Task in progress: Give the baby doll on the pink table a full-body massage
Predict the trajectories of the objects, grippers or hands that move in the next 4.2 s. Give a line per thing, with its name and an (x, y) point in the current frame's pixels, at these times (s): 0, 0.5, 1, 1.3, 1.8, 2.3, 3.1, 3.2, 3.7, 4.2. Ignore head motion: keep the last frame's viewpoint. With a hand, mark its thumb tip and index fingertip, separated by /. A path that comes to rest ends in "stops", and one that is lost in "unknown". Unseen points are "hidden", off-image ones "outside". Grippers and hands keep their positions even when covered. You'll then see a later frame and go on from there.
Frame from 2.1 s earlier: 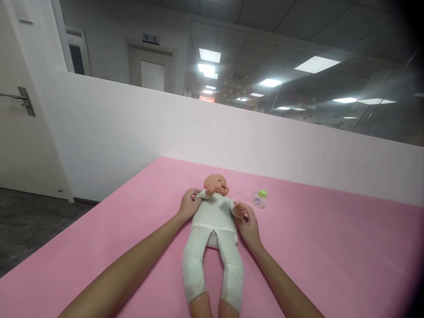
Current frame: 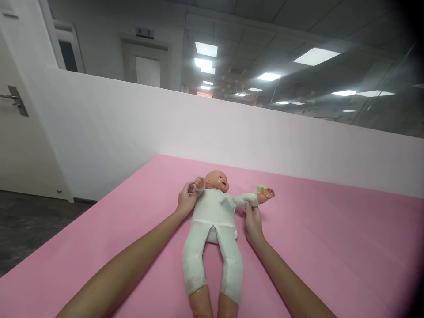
left hand: (200, 190)/(198, 185) (198, 192)/(204, 185) (202, 193)/(206, 186) (196, 186)/(192, 179) (202, 195)/(209, 187) (197, 189)/(198, 184) (201, 192)/(203, 185) (199, 189)/(199, 184) (199, 189)/(200, 183) (202, 193)/(206, 186)
right hand: (247, 201)/(245, 199) (237, 206)/(236, 199) (236, 206)/(235, 198) (249, 201)/(251, 196) (235, 213)/(228, 202) (245, 202)/(245, 199) (236, 206)/(236, 198) (239, 204)/(241, 195) (239, 205)/(241, 197) (234, 207)/(234, 198)

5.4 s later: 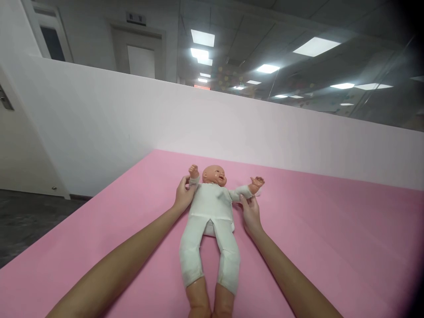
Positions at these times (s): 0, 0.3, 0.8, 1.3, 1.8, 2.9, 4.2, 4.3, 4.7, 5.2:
left hand: (195, 183)/(194, 179) (192, 182)/(190, 180) (196, 183)/(194, 180) (200, 189)/(205, 181) (192, 180)/(187, 177) (195, 184)/(196, 179) (197, 189)/(205, 180) (197, 190)/(206, 181) (198, 183)/(199, 182) (198, 189)/(205, 181)
right hand: (241, 195)/(242, 191) (242, 195)/(243, 190) (240, 196)/(242, 189) (231, 204)/(229, 195) (245, 194)/(245, 191) (245, 194)/(244, 193) (232, 207)/(227, 196) (232, 206)/(227, 196) (236, 197)/(235, 194) (232, 205)/(229, 195)

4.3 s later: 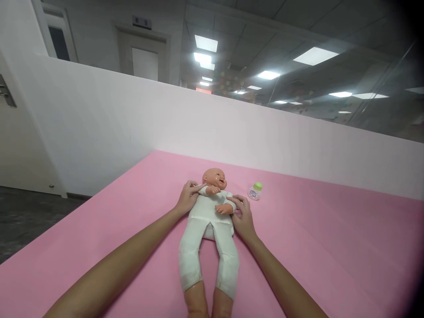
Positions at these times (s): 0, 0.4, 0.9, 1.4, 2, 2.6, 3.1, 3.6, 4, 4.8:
left hand: (197, 192)/(207, 183) (198, 186)/(199, 184) (198, 191)/(205, 184) (199, 189)/(201, 181) (199, 189)/(202, 184) (196, 187)/(194, 183) (199, 190)/(205, 180) (195, 184)/(193, 182) (198, 190)/(203, 184) (195, 183)/(194, 179)
right hand: (232, 210)/(227, 199) (236, 201)/(235, 197) (231, 209)/(229, 198) (236, 200)/(235, 198) (234, 205)/(233, 198) (239, 199)/(237, 201) (232, 207)/(228, 197) (241, 198)/(239, 201) (232, 206)/(230, 198) (240, 199)/(240, 198)

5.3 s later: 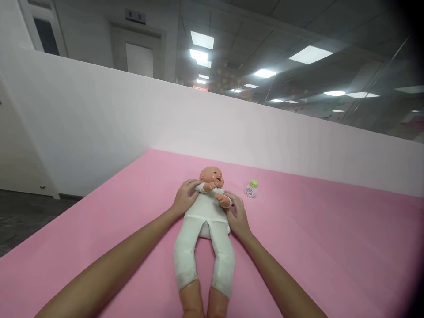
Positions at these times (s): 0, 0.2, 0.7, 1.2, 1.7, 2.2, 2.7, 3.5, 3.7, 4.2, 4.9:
left hand: (197, 191)/(203, 183) (196, 186)/(195, 180) (197, 188)/(200, 183) (196, 185)/(197, 181) (197, 187)/(200, 183) (193, 184)/(193, 182) (194, 185)/(196, 181) (189, 181)/(188, 179) (196, 190)/(202, 185) (188, 182)/(185, 179) (188, 181)/(187, 180)
right hand: (227, 204)/(225, 194) (236, 198)/(236, 193) (228, 205)/(223, 197) (233, 198)/(233, 195) (229, 203)/(228, 197) (241, 196)/(241, 195) (231, 201)/(232, 194) (239, 198)/(241, 191) (228, 209)/(223, 199) (241, 197)/(244, 191) (240, 197)/(241, 192)

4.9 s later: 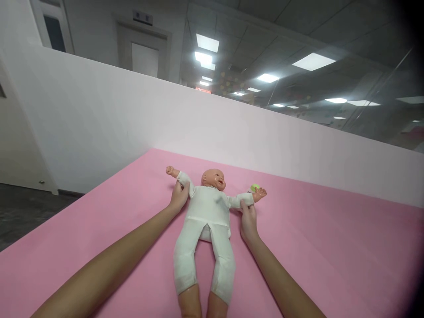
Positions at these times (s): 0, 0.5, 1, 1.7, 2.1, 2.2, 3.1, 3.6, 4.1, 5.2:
left hand: (189, 182)/(189, 181) (195, 189)/(196, 183) (196, 188)/(199, 185) (193, 187)/(196, 184) (187, 185)/(186, 197) (186, 185)/(186, 197) (180, 210)/(178, 199) (187, 187)/(182, 196) (193, 184)/(188, 179) (184, 182)/(183, 184)
right hand: (241, 200)/(242, 196) (231, 207)/(232, 200) (230, 208)/(229, 199) (231, 204)/(230, 196) (238, 199)/(237, 200) (239, 199)/(237, 200) (240, 199)/(237, 199) (237, 198)/(234, 201) (229, 203)/(232, 196) (241, 200)/(239, 203)

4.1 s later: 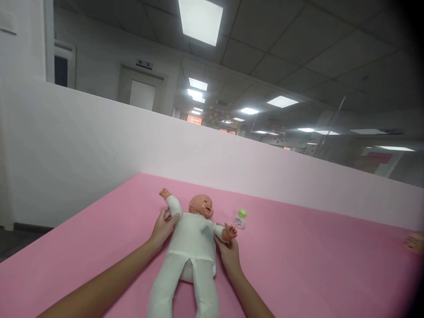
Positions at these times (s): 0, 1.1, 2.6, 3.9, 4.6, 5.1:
left hand: (179, 213)/(175, 207) (171, 210)/(169, 212) (186, 220)/(189, 217) (181, 213)/(182, 212) (182, 216)/(181, 209) (185, 218)/(183, 211)
right hand: (216, 233)/(220, 225) (230, 229)/(228, 232) (219, 231)/(216, 227) (225, 226)/(228, 223) (223, 227)/(230, 217) (221, 227)/(227, 219)

